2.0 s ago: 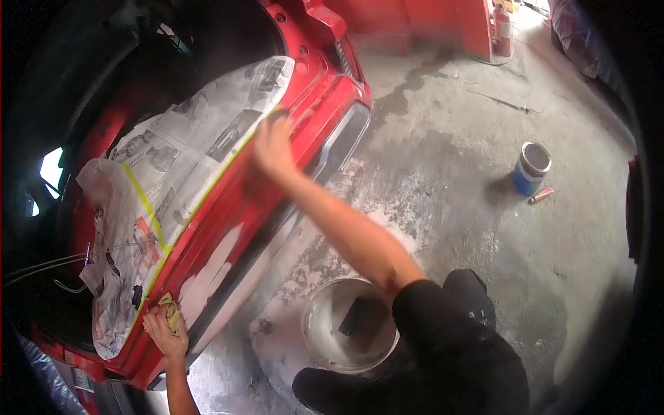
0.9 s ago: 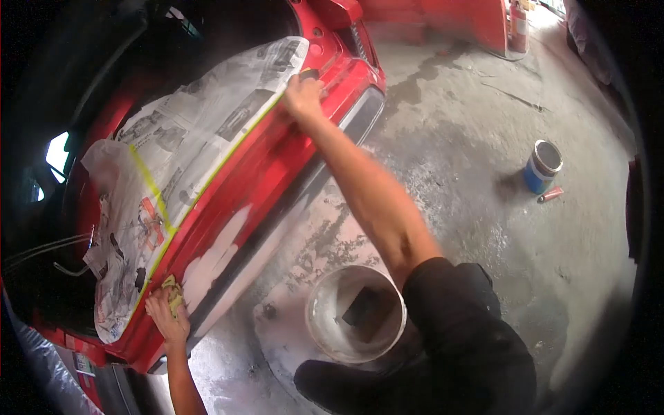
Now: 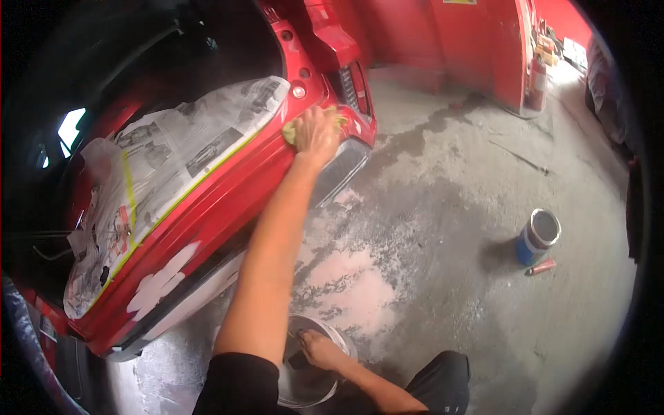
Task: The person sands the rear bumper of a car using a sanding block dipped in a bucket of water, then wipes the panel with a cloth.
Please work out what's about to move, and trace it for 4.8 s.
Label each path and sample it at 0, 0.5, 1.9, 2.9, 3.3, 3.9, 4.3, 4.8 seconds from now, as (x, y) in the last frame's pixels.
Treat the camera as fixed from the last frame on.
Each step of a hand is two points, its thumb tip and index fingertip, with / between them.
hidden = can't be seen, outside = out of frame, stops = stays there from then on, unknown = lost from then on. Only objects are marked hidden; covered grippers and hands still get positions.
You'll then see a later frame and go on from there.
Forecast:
yellow-green cloth: (301, 128) (269, 305) (151, 283) stops
sanding block with yellow-backed dark sandpaper: (300, 353) (297, 340) (229, 229) (241, 218) (255, 201) (230, 219) (214, 239) (190, 270)
left hand: (334, 126)/(332, 110) (276, 311)/(271, 299) (154, 291)/(151, 270) stops
right hand: (301, 344)/(302, 333) (309, 331)/(307, 322) (225, 252)/(231, 222) (241, 241)/(251, 213) (258, 227)/(267, 198) (230, 240)/(240, 213) (217, 259)/(221, 232) (208, 287)/(196, 265)

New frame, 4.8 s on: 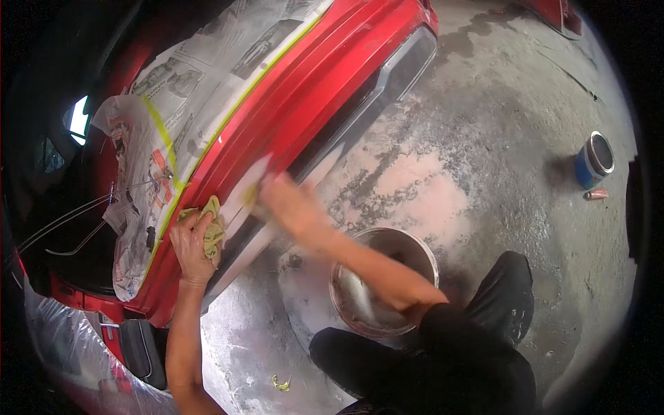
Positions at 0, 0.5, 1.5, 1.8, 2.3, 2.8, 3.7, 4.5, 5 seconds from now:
sanding block with yellow-backed dark sandpaper: (257, 198) (358, 76) (262, 189) (289, 143) (326, 140) (298, 175) (382, 85) (288, 203) (343, 119)
right hand: (283, 213)/(266, 189) (352, 99)/(367, 67) (283, 200)/(280, 169) (295, 171)/(300, 134) (316, 172)/(327, 140) (285, 192)/(300, 164) (391, 91)/(368, 83) (255, 236)/(267, 202) (334, 126)/(348, 103)

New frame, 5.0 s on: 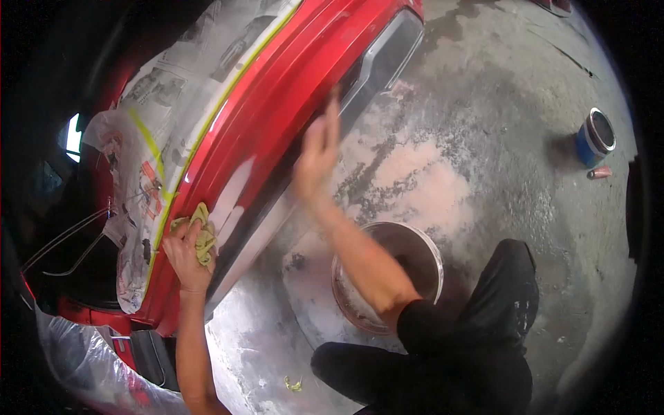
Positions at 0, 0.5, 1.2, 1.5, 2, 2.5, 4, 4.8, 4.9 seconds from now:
sanding block with yellow-backed dark sandpaper: (326, 112) (359, 45) (271, 170) (309, 114) (252, 195) (255, 217) (381, 274) (366, 20) (367, 18)
left hand: (209, 245)/(197, 219) (205, 243)/(196, 220) (204, 242)/(195, 220) (205, 243)/(197, 220) (208, 243)/(196, 220) (226, 241)/(205, 210) stops
right hand: (316, 121)/(330, 95) (358, 52)/(370, 34) (285, 204)/(265, 177) (305, 156)/(304, 114) (271, 205)/(257, 175) (277, 241)/(258, 212) (378, 270)/(380, 266) (338, 36)/(375, 20) (341, 34)/(376, 19)

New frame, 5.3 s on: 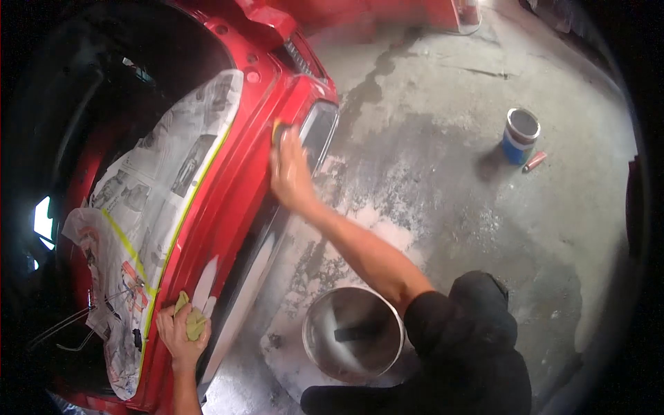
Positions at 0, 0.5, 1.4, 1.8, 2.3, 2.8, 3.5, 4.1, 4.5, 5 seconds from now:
sanding block with yellow-backed dark sandpaper: (280, 136) (291, 109) (290, 117) (292, 104) (287, 114) (275, 140) (289, 110) (282, 107) (270, 126) (265, 131)
right hand: (269, 155)/(287, 132) (285, 118)/(297, 99) (290, 133)/(281, 113) (293, 115)/(285, 104) (289, 136)/(276, 119) (293, 162)/(267, 148) (295, 128)/(278, 113) (293, 132)/(281, 117) (285, 150)/(265, 136) (288, 157)/(265, 144)

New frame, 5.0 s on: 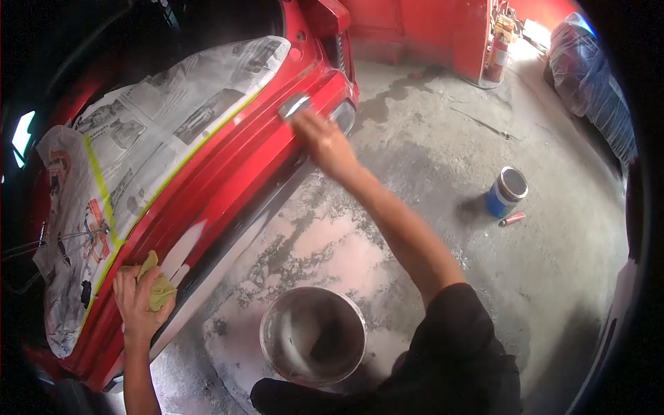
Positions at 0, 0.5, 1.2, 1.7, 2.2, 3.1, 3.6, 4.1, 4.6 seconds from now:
yellow-green cloth: (158, 284) (158, 283) (158, 284) (158, 283) (158, 284) (300, 93) (286, 149) (200, 243) (203, 245)
sanding block with yellow-backed dark sandpaper: (296, 108) (295, 112) (324, 92) (297, 118) (300, 116) (326, 337) (333, 343) (311, 340) hidden
left hand: (166, 295)/(154, 271) (165, 293)/(153, 269) (166, 294)/(153, 271) (168, 293)/(154, 269) (171, 295)/(154, 269) (338, 86)/(329, 84) (284, 168)/(295, 140) (199, 250)/(202, 220) (202, 246)/(192, 228)
right hand: (307, 142)/(291, 121) (305, 138)/(288, 121) (325, 117)/(312, 97) (309, 144)/(294, 120) (304, 143)/(286, 123) (316, 325)/(315, 323) (345, 339)/(342, 333) (333, 321)/(334, 320) (295, 317)/(296, 313)

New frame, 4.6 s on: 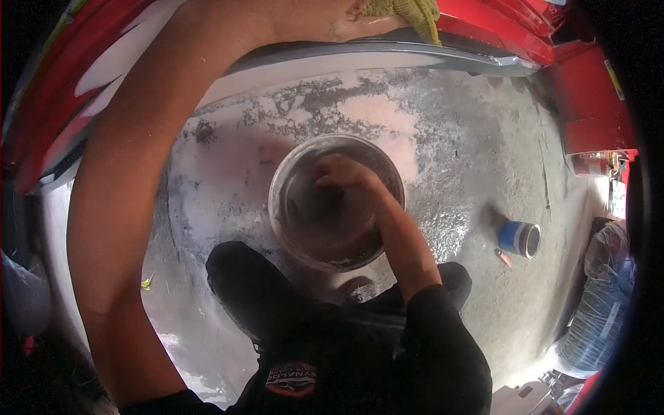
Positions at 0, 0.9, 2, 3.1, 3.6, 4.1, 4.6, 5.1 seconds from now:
yellow-green cloth: (409, 15) (410, 8) outside (425, 1) (426, 3) (425, 3) (428, 2) (433, 1)
narrow black sanding block: hidden (312, 201) (308, 188) (466, 75) (535, 55) (549, 60) (537, 42) (531, 45)
left hand: (397, 13)/outside (386, 6)/outside (390, 10)/outside (412, 37)/(461, 2) (408, 30)/(460, 1) (404, 28)/outside (409, 29)/outside (417, 28)/outside
right hand: (318, 178)/(319, 173) (306, 191)/(308, 186) (318, 182)/(323, 169) (463, 91)/(476, 70) (510, 61)/(533, 44) (531, 63)/(547, 50) (535, 36)/(541, 32) (530, 43)/(530, 29)

